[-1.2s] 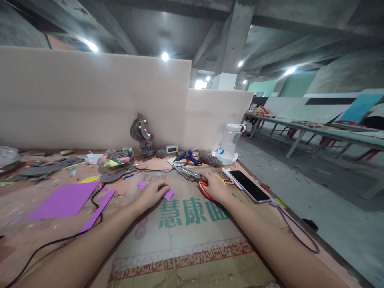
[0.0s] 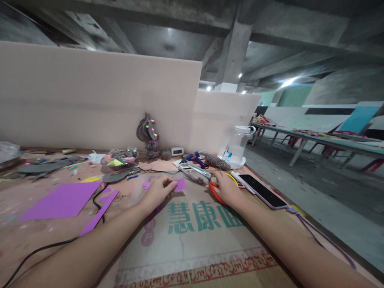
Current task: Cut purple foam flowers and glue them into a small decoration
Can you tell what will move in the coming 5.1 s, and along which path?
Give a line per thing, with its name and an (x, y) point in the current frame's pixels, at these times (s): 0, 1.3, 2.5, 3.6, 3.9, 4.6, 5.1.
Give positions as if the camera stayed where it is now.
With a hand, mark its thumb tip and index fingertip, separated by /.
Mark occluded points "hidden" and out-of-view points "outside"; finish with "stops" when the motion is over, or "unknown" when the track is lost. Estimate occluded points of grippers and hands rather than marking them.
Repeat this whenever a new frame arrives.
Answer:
scissors with red and yellow handles: (210, 181) (204, 187) (200, 192) (199, 191) (199, 191) stops
small purple foam piece: (179, 185) (178, 154) (181, 161) stops
left hand: (178, 182)/(176, 188) (176, 157)/(172, 164) (180, 167)/(177, 173) (180, 166)/(178, 173) (178, 166)/(175, 172) (177, 165)/(173, 171) (175, 165)/(171, 171)
right hand: (207, 185)/(210, 173) (200, 191)/(193, 185) (197, 197)/(191, 193) (196, 195)/(190, 193) (195, 197)/(188, 194) (193, 199)/(188, 195) (192, 200)/(187, 197)

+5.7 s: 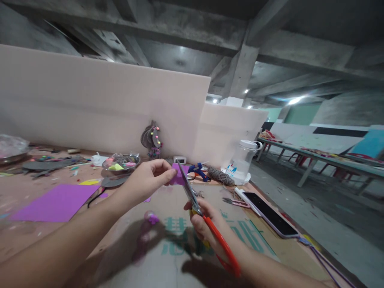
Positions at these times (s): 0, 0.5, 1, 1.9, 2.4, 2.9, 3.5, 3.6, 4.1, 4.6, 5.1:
small purple foam piece: (179, 174) (181, 175) (178, 180) (178, 181) (184, 182) (186, 182) (186, 182) (186, 182) (185, 181) stops
left hand: (176, 170)/(170, 178) (181, 173)/(179, 187) (176, 176)/(170, 186) (178, 177)/(172, 185) (185, 182)/(180, 197) (185, 181)/(180, 199) (186, 181)/(180, 199) (185, 181)/(180, 199) (184, 181)/(179, 197) (184, 180)/(179, 195) (182, 177)/(177, 192)
right hand: (192, 216)/(186, 211) (196, 214)/(188, 209) (198, 224)/(185, 214) (195, 221)/(186, 215) (201, 218)/(187, 211) (201, 216)/(188, 213) stops

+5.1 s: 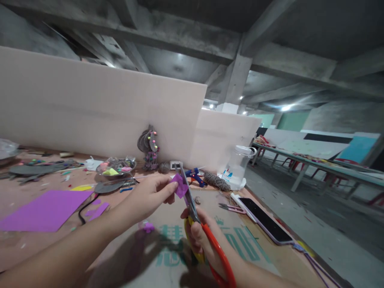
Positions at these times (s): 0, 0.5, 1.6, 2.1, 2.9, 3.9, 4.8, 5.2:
small purple foam piece: (179, 185) (179, 184) (173, 180) (177, 186) (177, 186) (175, 183) stops
left hand: (178, 183)/(173, 198) (178, 183)/(173, 197) (175, 179)/(168, 185) (178, 185)/(172, 189) (179, 185)/(172, 189) (178, 180)/(175, 187) (175, 180)/(170, 188) (174, 180)/(169, 187)

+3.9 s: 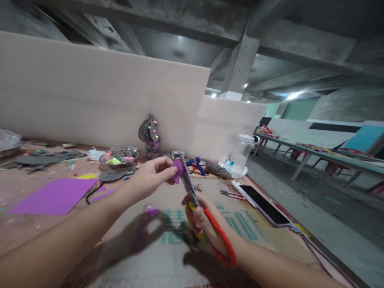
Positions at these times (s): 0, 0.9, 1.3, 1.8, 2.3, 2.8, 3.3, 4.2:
left hand: (180, 168)/(177, 174) (177, 167)/(172, 175) (176, 167)/(172, 175) (176, 167)/(172, 175) (176, 168)/(172, 175) (178, 164)/(175, 175) (181, 171)/(180, 182) (184, 175)/(183, 188)

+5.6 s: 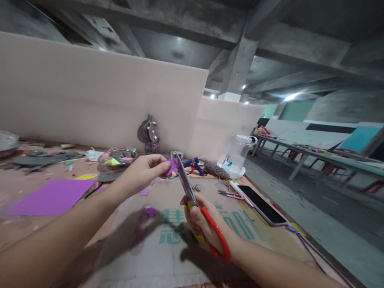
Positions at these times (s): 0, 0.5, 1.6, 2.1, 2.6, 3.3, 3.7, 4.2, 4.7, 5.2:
left hand: (172, 162)/(168, 173) (175, 163)/(169, 170) (176, 170)/(172, 175) (176, 168)/(171, 174) (176, 165)/(170, 173) (174, 165)/(170, 173) (174, 164)/(169, 173) (181, 172)/(178, 183) (182, 173)/(179, 184) (178, 171)/(176, 180)

